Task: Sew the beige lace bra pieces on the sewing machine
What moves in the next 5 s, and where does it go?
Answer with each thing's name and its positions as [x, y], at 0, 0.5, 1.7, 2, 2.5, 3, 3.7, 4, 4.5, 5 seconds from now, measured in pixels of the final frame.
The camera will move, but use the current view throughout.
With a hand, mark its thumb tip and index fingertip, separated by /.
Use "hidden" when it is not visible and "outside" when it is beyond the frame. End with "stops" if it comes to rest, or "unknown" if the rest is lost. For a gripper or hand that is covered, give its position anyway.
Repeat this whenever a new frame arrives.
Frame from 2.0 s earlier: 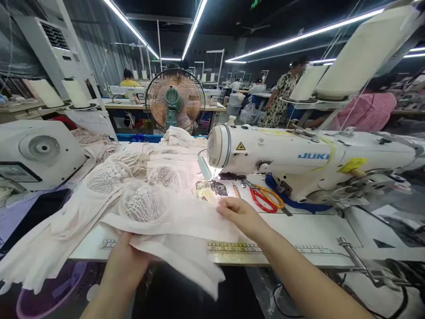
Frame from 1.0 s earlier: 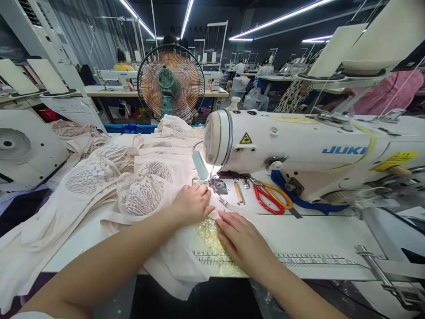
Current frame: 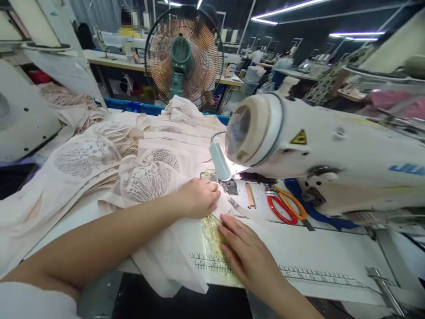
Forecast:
beige lace bra piece: [163, 199] [165, 193] [164, 191] [162, 195] [164, 196] [159, 188] [160, 208] [161, 198] [164, 205] [157, 188]
left hand: [216, 206]/[217, 197] [216, 208]/[216, 199] [213, 199]/[216, 193] [214, 202]/[211, 208] [208, 205]/[215, 204] [204, 188]/[213, 188] [168, 193]/[180, 181] [123, 199]/[139, 186] [143, 163]/[138, 166] unknown
right hand: [225, 244]/[216, 228] [222, 243]/[212, 225] [221, 239]/[213, 217] [221, 240]/[215, 219] [226, 241]/[219, 224] [226, 241]/[220, 225] [164, 290]/[167, 257] [199, 279]/[186, 279] [239, 221]/[234, 228] [197, 227]/[196, 207]

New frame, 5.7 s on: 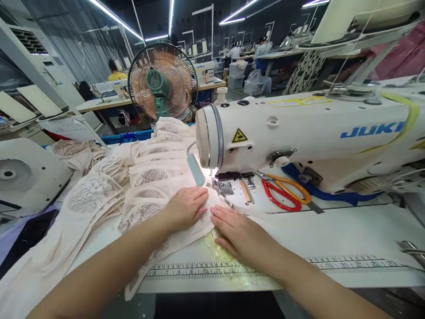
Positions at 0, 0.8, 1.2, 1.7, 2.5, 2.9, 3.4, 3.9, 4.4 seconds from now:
beige lace bra piece: [156, 211] [160, 207] [159, 205] [159, 205] [158, 197] [158, 202] [157, 192] [156, 187] [157, 191]
left hand: [206, 208]/[210, 196] [212, 203]/[212, 193] [211, 203]/[212, 195] [213, 204]/[213, 194] [209, 195]/[209, 190] [213, 212]/[219, 208] [208, 201]/[217, 202] [206, 190]/[211, 190] [177, 228]/[177, 209]
right hand: [217, 236]/[208, 219] [224, 230]/[216, 221] [225, 230]/[216, 222] [226, 230]/[217, 223] [226, 226]/[217, 219] [229, 221]/[219, 211] [228, 221]/[218, 212] [228, 221]/[219, 213] [229, 222]/[219, 217]

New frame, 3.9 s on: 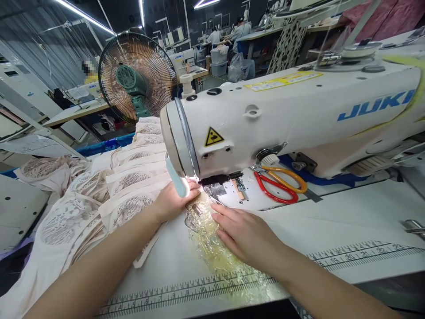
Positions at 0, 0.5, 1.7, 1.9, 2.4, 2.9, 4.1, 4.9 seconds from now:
beige lace bra piece: [138, 202] [141, 205] [136, 176] stops
beige lace bra piece: [58, 232] [58, 232] [58, 232] [81, 230] [65, 245] outside [151, 230] [152, 223]
left hand: [195, 195]/[201, 194] [167, 244]/[166, 221] [71, 206]/[77, 197] [60, 225]/[51, 222] [27, 243]/[35, 239] unknown
right hand: [221, 228]/[211, 219] [222, 229]/[212, 223] [218, 233]/[213, 224] [219, 234]/[214, 225] [219, 241]/[214, 233] unknown

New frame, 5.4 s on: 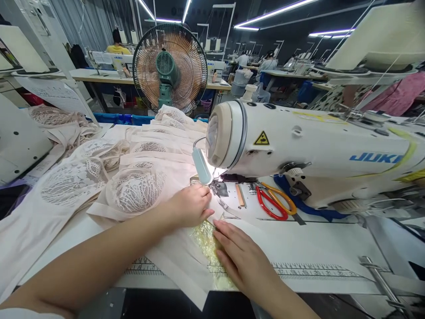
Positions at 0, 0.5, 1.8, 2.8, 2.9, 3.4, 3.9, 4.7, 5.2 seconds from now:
beige lace bra piece: [153, 200] [151, 202] [149, 201] [150, 199] [150, 199] [151, 197] [151, 206] [151, 217] [154, 204]
left hand: [213, 212]/[210, 201] [211, 213]/[210, 201] [206, 204]/[208, 205] [197, 198]/[204, 198] [195, 196]/[203, 194] [188, 190]/[197, 186] [124, 216]/[140, 204] [178, 185]/[179, 184] [199, 171]/[195, 173]
right hand: [220, 249]/[212, 234] [221, 248]/[211, 234] [215, 243]/[206, 225] [217, 244]/[208, 228] [217, 244]/[208, 228] [181, 292]/[179, 260] [217, 277]/[206, 283] [211, 217]/[206, 216] [190, 226]/[190, 202]

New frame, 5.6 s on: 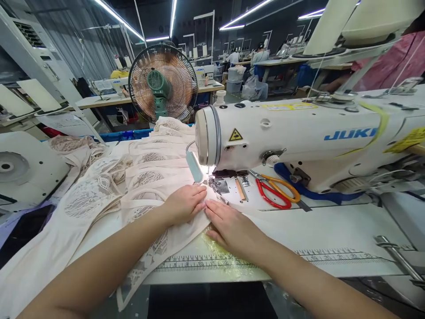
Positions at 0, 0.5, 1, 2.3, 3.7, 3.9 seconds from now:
beige lace bra piece: [156, 208] [156, 204] [159, 201] [164, 192] [156, 181] [153, 179]
left hand: [204, 205]/[208, 194] [207, 200]/[208, 193] [209, 200]/[205, 194] [206, 211]/[213, 209] [175, 205]/[179, 193] [177, 195]/[183, 185]
right hand: [207, 230]/[201, 210] [219, 227]/[210, 215] [221, 224]/[213, 216] [218, 226]/[211, 209] [217, 228]/[209, 212] [217, 228]/[209, 213]

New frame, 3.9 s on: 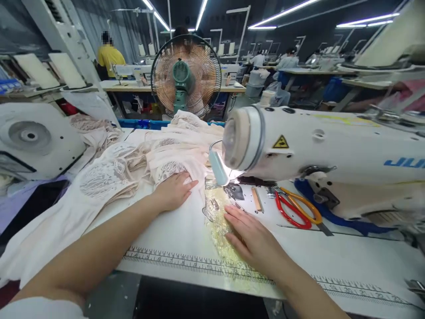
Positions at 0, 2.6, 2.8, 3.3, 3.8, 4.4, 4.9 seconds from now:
beige lace bra piece: [90, 188] [179, 222] [178, 211] [175, 206] [168, 205] [170, 201] [170, 201]
left hand: [189, 191]/[195, 182] [161, 233]/[161, 220] [141, 243]/[133, 233] [208, 230]/[206, 211] [226, 232]/[223, 217] [231, 212]/[217, 198] [228, 208]/[218, 199]
right hand: [229, 233]/[221, 216] [237, 245]/[223, 241] [228, 220]/[219, 223] [232, 232]/[227, 233] [231, 237]/[224, 231] [237, 248]/[229, 231] [238, 255]/[229, 235]

